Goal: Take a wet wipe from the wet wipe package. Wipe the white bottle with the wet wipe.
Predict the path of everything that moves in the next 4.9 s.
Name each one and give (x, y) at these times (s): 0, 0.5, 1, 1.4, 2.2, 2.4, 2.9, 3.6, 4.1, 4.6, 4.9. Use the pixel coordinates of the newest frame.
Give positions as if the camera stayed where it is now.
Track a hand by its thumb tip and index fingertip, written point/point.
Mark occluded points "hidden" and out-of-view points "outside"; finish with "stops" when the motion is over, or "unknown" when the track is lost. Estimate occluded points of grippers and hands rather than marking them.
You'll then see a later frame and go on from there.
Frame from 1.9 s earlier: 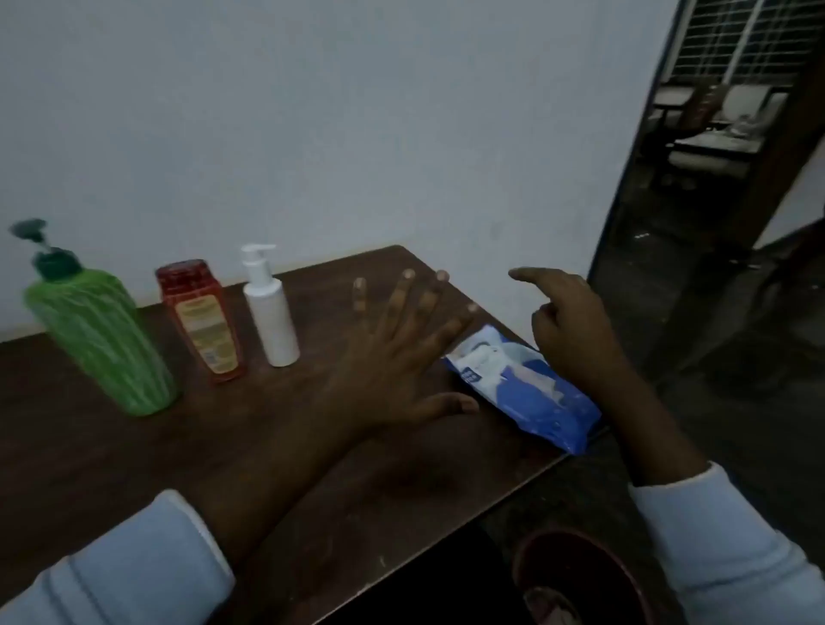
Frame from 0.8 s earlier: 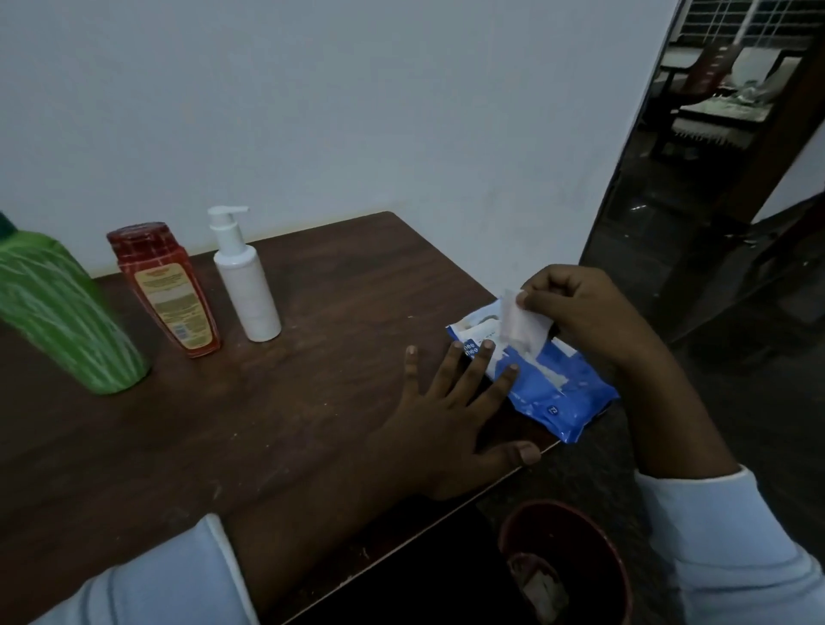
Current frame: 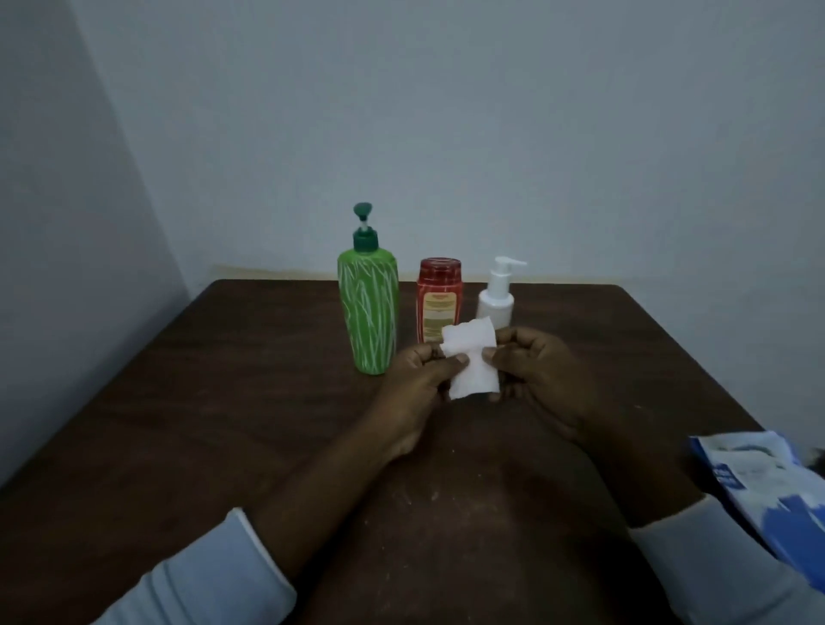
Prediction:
white wet wipe: (472, 357) (479, 377) (476, 377) (503, 353) (572, 333) (573, 334) (552, 339) (425, 455) (431, 455) (448, 450) (524, 433)
white pump bottle: (495, 303) (495, 303) (495, 303) (495, 303) (495, 303) (498, 327) (464, 431) (480, 464) (480, 468) (486, 468) (467, 469)
left hand: (464, 364)/(468, 352) (454, 372)/(466, 360) (463, 387)/(464, 356) (465, 387)/(461, 342) (518, 273)/(505, 188) (524, 279)/(511, 204) (396, 428)/(392, 405) (399, 514)/(390, 470) (399, 512)/(397, 472) (402, 513)/(398, 472) (400, 506)/(397, 466)
right hand: (486, 352)/(483, 342) (502, 365)/(493, 356) (492, 368)/(491, 344) (523, 345)/(520, 337) (588, 332)/(592, 324) (589, 332)/(594, 322) (574, 333)/(571, 314) (437, 517)/(420, 465) (452, 518)/(426, 470) (460, 514)/(438, 466) (547, 485)/(525, 430)

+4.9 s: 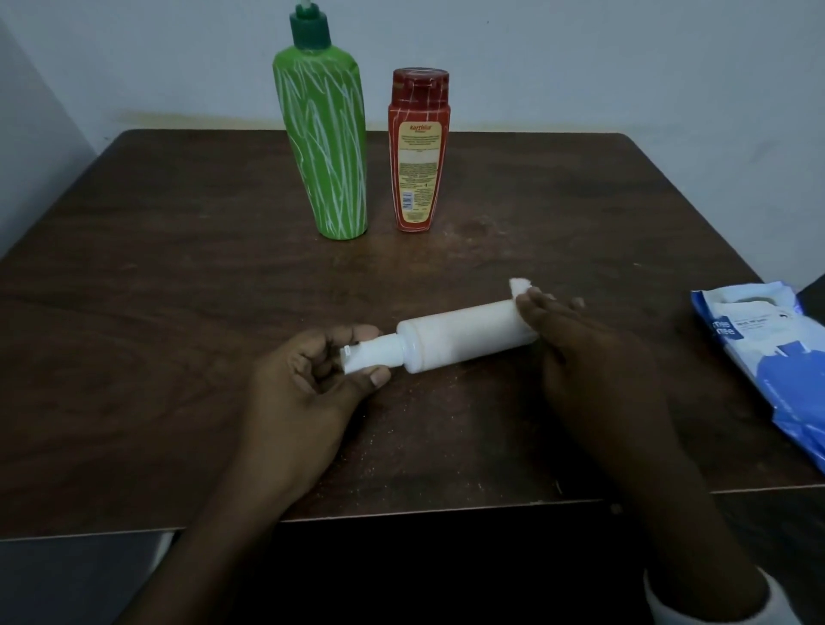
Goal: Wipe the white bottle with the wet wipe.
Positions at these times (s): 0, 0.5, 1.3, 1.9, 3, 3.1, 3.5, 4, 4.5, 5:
white wet wipe: (522, 292) (435, 314) (448, 307) (411, 314) (480, 299) (493, 297) (475, 302) (418, 311) (447, 293) (452, 290)
white pump bottle: (454, 336) (423, 338) (433, 335) (437, 329) (435, 324) (435, 323) (433, 325) (416, 329) (427, 322) (432, 323)
left hand: (382, 375)/(376, 334) (370, 356)/(364, 327) (368, 354)/(367, 328) (363, 347)/(368, 334) (356, 330)/(369, 341) (355, 332)/(368, 342) (355, 335)/(366, 344) (357, 335)/(368, 346) stops
right hand: (544, 346)/(523, 290) (454, 355)/(431, 327) (459, 348)/(449, 336) (434, 356)/(419, 355) (490, 339)/(477, 322) (502, 327)/(489, 305) (489, 341)/(472, 319) (443, 372)/(424, 353) (450, 342)/(446, 329) (462, 318)/(454, 302)

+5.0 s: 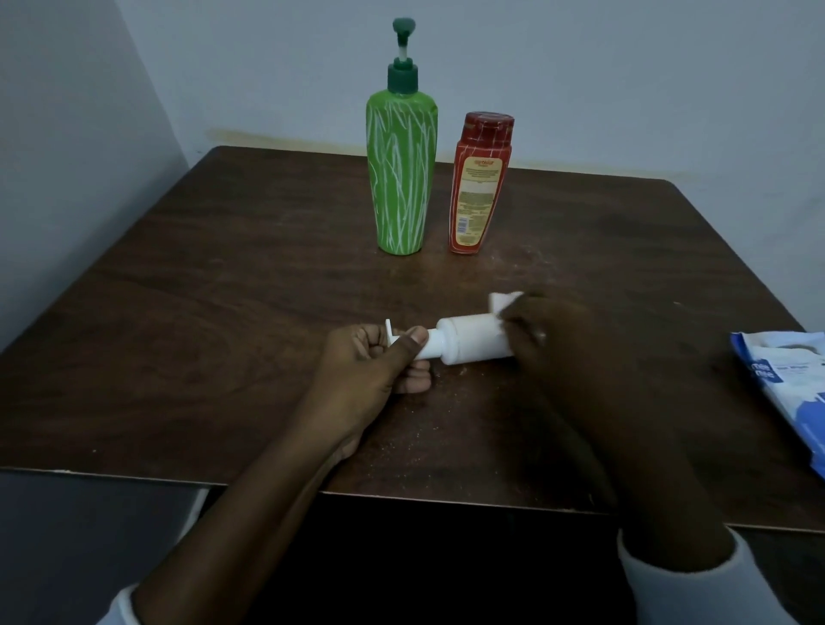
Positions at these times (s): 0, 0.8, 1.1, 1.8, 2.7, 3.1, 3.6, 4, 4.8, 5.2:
white wet wipe: (503, 305) (446, 340) (541, 316) (455, 330) (547, 319) (475, 333) (453, 332) (517, 323) (460, 336) (493, 326)
white pump bottle: (476, 338) (513, 347) (494, 344) (498, 341) (498, 343) (475, 349) (517, 344) (490, 354) (491, 352) (488, 359)
left hand: (418, 332)/(423, 343) (424, 364)/(420, 335) (426, 363)/(422, 330) (428, 367)/(426, 336) (432, 339)/(430, 337) (428, 355)/(413, 327) (435, 364)/(426, 330) (434, 367)/(429, 334) (439, 386)/(432, 341) (437, 391)/(431, 352)
right hand: (510, 331)/(503, 317) (469, 384)/(445, 324) (550, 352)/(541, 299) (471, 361)/(457, 314) (558, 356)/(544, 322) (498, 389)/(480, 337) (481, 381)/(448, 341) (532, 378)/(513, 316) (497, 377)/(460, 329) (519, 374)/(492, 324)

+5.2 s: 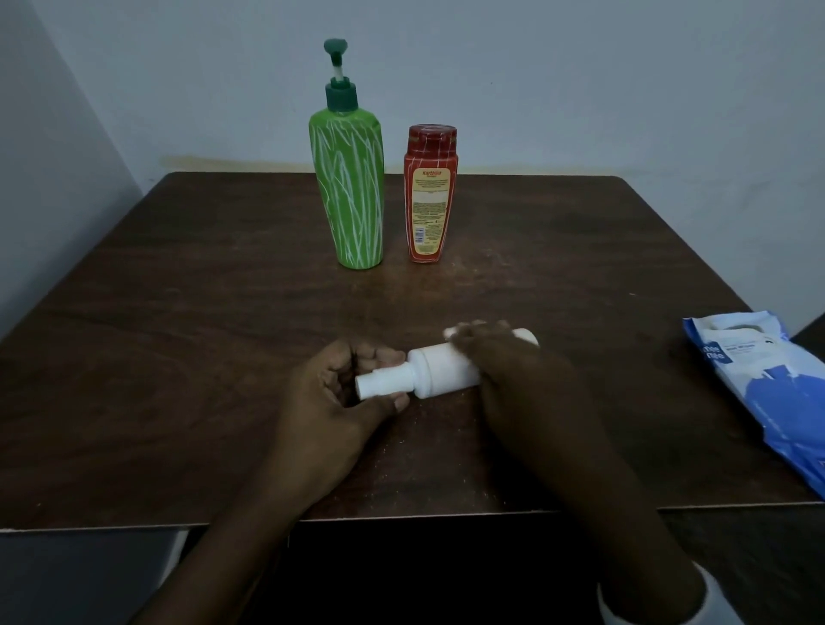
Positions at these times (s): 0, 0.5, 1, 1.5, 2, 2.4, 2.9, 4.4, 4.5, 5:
white wet wipe: (452, 334) (465, 336) (479, 339) (501, 339) (501, 339) (480, 336) (498, 337) (485, 339) (426, 356) (520, 330)
white pump bottle: (449, 367) (456, 372) (457, 377) (457, 377) (449, 372) (450, 376) (454, 379) (457, 383) (461, 382) (471, 330)
left hand: (401, 404)/(391, 366) (398, 402)/(409, 371) (387, 394)/(422, 386) (390, 401)/(414, 377) (391, 384)/(381, 349) (407, 405)/(395, 375) (408, 418)/(381, 367) (413, 424)/(390, 369) (411, 427)/(388, 370) (434, 317)/(368, 207)
right hand: (483, 379)/(451, 332) (496, 383)/(465, 336) (508, 368)/(477, 334) (528, 381)/(503, 331) (524, 384)/(496, 338) (502, 384)/(480, 338) (525, 390)/(498, 338) (506, 386)/(478, 338) (481, 402)/(447, 343) (535, 340)/(521, 318)

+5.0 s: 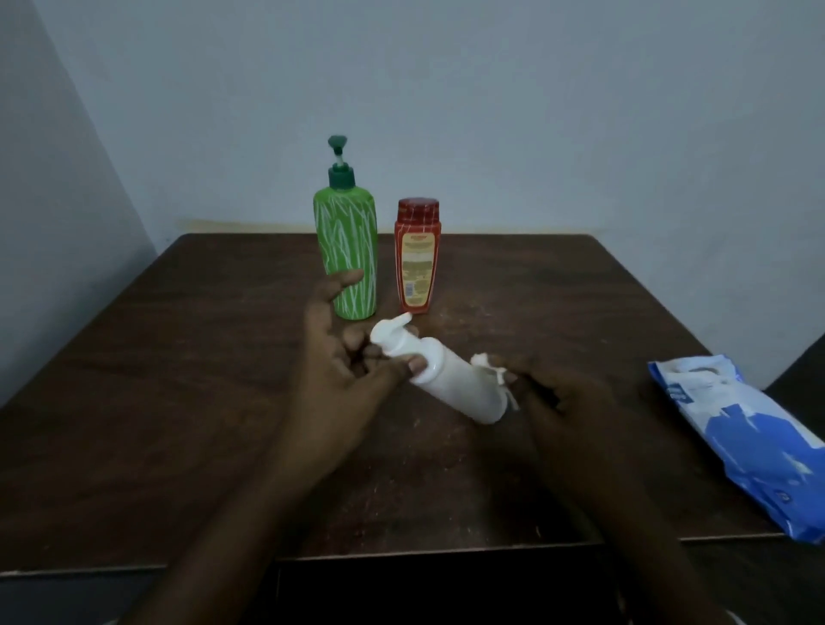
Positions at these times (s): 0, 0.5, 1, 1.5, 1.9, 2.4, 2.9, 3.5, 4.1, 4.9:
white wet wipe: (495, 375) (510, 310) (521, 316) (517, 323) (514, 317) (511, 311) (494, 319) (453, 336) (506, 306) (513, 328)
white pump bottle: (449, 375) (484, 348) (494, 347) (492, 348) (487, 345) (480, 342) (469, 343) (472, 321) (475, 346) (473, 342)
left hand: (417, 364)/(361, 273) (498, 368)/(493, 322) (502, 372)/(502, 324) (500, 379)/(494, 332) unknown
right hand: (508, 384)/(495, 364) (515, 312)/(515, 300) (508, 338)/(519, 331) (515, 341)/(515, 327) unknown

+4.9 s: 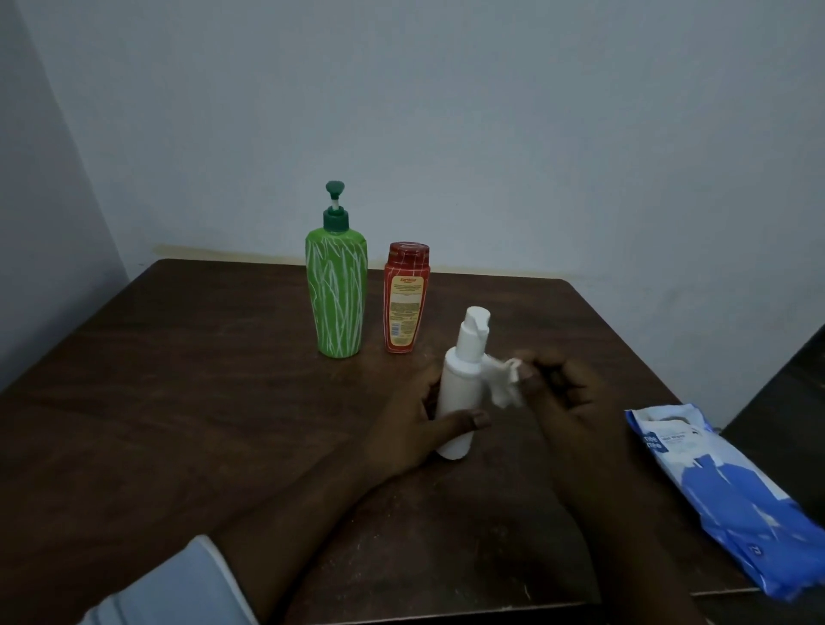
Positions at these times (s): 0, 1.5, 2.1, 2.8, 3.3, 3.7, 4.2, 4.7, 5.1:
white wet wipe: (503, 380) (457, 352) (447, 354) (420, 434) (435, 411) (546, 384) (524, 374) (499, 366) (495, 373)
white pump bottle: (462, 389) (442, 387) (435, 381) (432, 378) (433, 387) (455, 373) (474, 355) (479, 363) (474, 368)
left hand: (481, 413)/(477, 366) (425, 348)/(453, 370) (425, 340)/(445, 361) (423, 355)/(448, 371) (436, 358)/(460, 374) (457, 331)/(486, 351) (469, 320)/(486, 344) (475, 330)/(504, 354) (477, 334)/(500, 359)
right hand: (521, 371)/(513, 356) (456, 382)/(455, 361) (450, 374)/(446, 364) (426, 449)/(415, 428) (446, 421)/(431, 402) (548, 411)/(549, 379) (528, 401)/(521, 370) (498, 413)/(488, 375) (506, 409)/(496, 370)

